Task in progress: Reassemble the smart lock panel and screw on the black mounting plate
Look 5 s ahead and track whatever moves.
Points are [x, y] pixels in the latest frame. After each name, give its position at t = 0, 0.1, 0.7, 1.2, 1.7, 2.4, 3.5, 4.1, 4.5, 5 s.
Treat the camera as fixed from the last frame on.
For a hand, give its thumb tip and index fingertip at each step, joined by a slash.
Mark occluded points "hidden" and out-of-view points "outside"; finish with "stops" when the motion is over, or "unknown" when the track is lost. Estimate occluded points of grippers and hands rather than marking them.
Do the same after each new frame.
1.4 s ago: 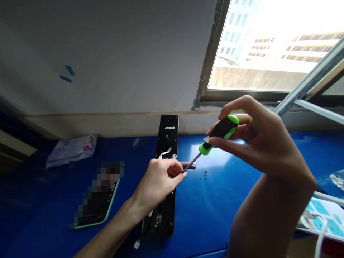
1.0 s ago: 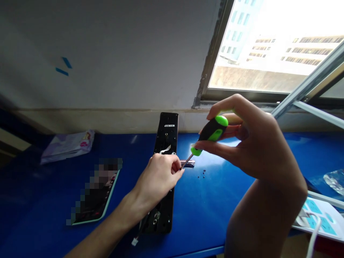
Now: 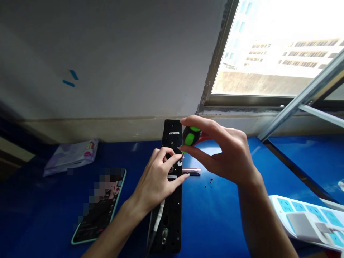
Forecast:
green and black screwdriver: [190, 138] [188, 138] [182, 141] [187, 140] [185, 139] [185, 140] [195, 146] [233, 191] [237, 187] [232, 182]
black smart lock panel: [170, 182] [170, 182] [170, 182] [170, 181] [171, 182] [171, 180] [171, 180] [171, 179] [174, 173] [177, 173]
left hand: [185, 172]/[183, 157] [185, 171]/[183, 157] [163, 160]/[164, 149] [165, 164]/[158, 150] [165, 164]/[159, 150] [165, 163]/[159, 150] [166, 173]/[160, 156] [173, 211]/[158, 167] [177, 200]/[160, 163] [174, 196]/[161, 163]
right hand: [184, 146]/[175, 125] [183, 146]/[173, 128] [184, 144]/[169, 126] [183, 143]/[179, 124] [185, 137]/[178, 120] [185, 141]/[178, 123] [192, 151]/[194, 125] [223, 190]/[244, 172] [227, 186]/[245, 173] [224, 181]/[239, 167]

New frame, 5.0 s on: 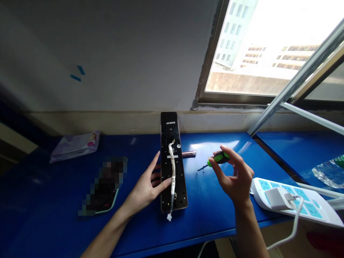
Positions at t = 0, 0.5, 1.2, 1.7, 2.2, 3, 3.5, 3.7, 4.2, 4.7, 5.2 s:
green and black screwdriver: [217, 159] [223, 144] [212, 141] [207, 142] [198, 150] [214, 168] [233, 194] [234, 197] [218, 209] [211, 210] [209, 209]
small black screw: [198, 171] [178, 161] [168, 162] [167, 164] [170, 177] [181, 187] hidden hidden hidden hidden hidden
left hand: [170, 176]/[158, 152] [179, 168]/[183, 160] [170, 166]/[171, 166] [169, 167]/[171, 170] [174, 176]/[174, 183] [185, 183]/[187, 186] [176, 201]/[169, 169] [179, 200]/[169, 166] [181, 197]/[173, 164] [180, 199]/[179, 173] [181, 200]/[182, 184]
right hand: [211, 161]/[221, 146] [215, 143]/[247, 124] [207, 140]/[231, 122] [202, 142]/[225, 121] [187, 156]/[204, 127] [200, 172]/[225, 148] [218, 193]/[251, 180] [219, 197]/[250, 186] [207, 207]/[227, 201] [199, 205]/[212, 197] [215, 204]/[215, 193]

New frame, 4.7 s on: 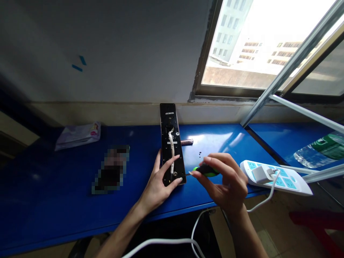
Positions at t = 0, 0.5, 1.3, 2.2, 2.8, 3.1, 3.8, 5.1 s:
green and black screwdriver: [204, 171] [202, 168] [202, 169] [199, 167] [201, 168] [202, 167] [202, 164] [224, 146]
left hand: [179, 177]/[177, 156] [180, 178]/[180, 165] [181, 181]/[181, 168] [181, 179]/[180, 167] [181, 179]/[180, 166] [181, 179]/[180, 167] [180, 178]/[179, 166] [189, 156]/[195, 151]
right hand: [195, 172]/[204, 158] [207, 167]/[207, 153] [212, 167]/[212, 154] [206, 164]/[199, 150] [202, 166]/[202, 154] [208, 165]/[204, 151] [210, 164]/[204, 148] [218, 148]/[232, 134]

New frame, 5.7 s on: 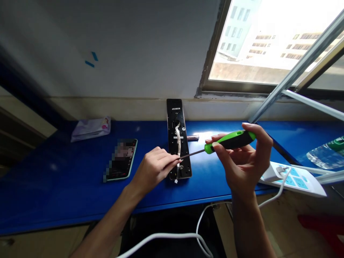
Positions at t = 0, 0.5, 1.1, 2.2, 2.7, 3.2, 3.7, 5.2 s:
green and black screwdriver: [223, 143] [218, 146] [187, 156] [176, 164] [177, 161] [177, 159] [174, 164] [177, 158]
left hand: [179, 160]/[180, 160] [178, 164]/[178, 164] [176, 183]/[176, 170] [166, 176]/[171, 163] [171, 179]/[173, 164] stops
right hand: [214, 147]/[243, 126] [209, 146]/[236, 127] [180, 165]/[183, 141] [176, 164]/[170, 150] [185, 157]/[176, 143] [189, 157]/[175, 142] [183, 163]/[170, 149] [188, 159]/[175, 142]

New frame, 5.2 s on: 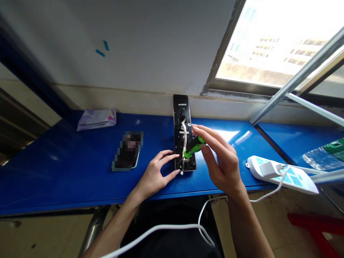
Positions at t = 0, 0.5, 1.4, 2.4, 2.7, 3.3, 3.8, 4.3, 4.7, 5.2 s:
green and black screwdriver: [192, 147] [192, 149] [196, 150] [192, 148] [194, 151] [189, 153] [199, 150] [243, 136] [235, 136] [247, 132]
small black screw: hidden hidden hidden hidden hidden hidden hidden hidden [216, 139] [206, 134]
left hand: [178, 169]/[179, 157] [177, 169]/[178, 156] [177, 170]/[178, 157] [178, 169]/[179, 156] [177, 169]/[178, 156] [177, 169]/[178, 157] [174, 164]/[178, 155] [204, 140]/[210, 142] [207, 144]/[207, 148] [196, 146]/[196, 139]
right hand: [201, 149]/[193, 131] [200, 152]/[190, 134] [200, 149]/[198, 137] [197, 149]/[191, 132] [193, 152]/[192, 138] [189, 157]/[180, 140] [194, 156]/[201, 134] [235, 137]/[253, 125] [228, 139]/[242, 128] [234, 135]/[269, 119]

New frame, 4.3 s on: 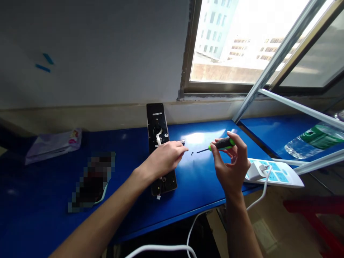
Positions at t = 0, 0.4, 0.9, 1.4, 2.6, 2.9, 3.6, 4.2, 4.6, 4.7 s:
green and black screwdriver: [219, 145] [213, 145] [217, 146] [194, 150] [152, 140] [147, 149] [139, 151] [140, 151] [143, 147] [145, 146]
small black screw: hidden [194, 151] [174, 153] [157, 163] hidden hidden hidden hidden hidden hidden
left hand: [183, 153]/[190, 153] [189, 154]/[189, 159] [174, 162]/[173, 154] [160, 166]/[165, 165] [155, 175]/[157, 164] [152, 182]/[155, 168] [148, 190]/[154, 164] [148, 186]/[153, 162] [151, 178]/[154, 161] [151, 178]/[154, 162]
right hand: [212, 147]/[227, 132] [207, 148]/[219, 135] [206, 149]/[235, 129] [185, 153]/[208, 130] [149, 152]/[143, 121] [145, 159]/[136, 133] [139, 159]/[123, 137] [139, 157]/[128, 138] [150, 148]/[137, 133] [152, 145]/[140, 131]

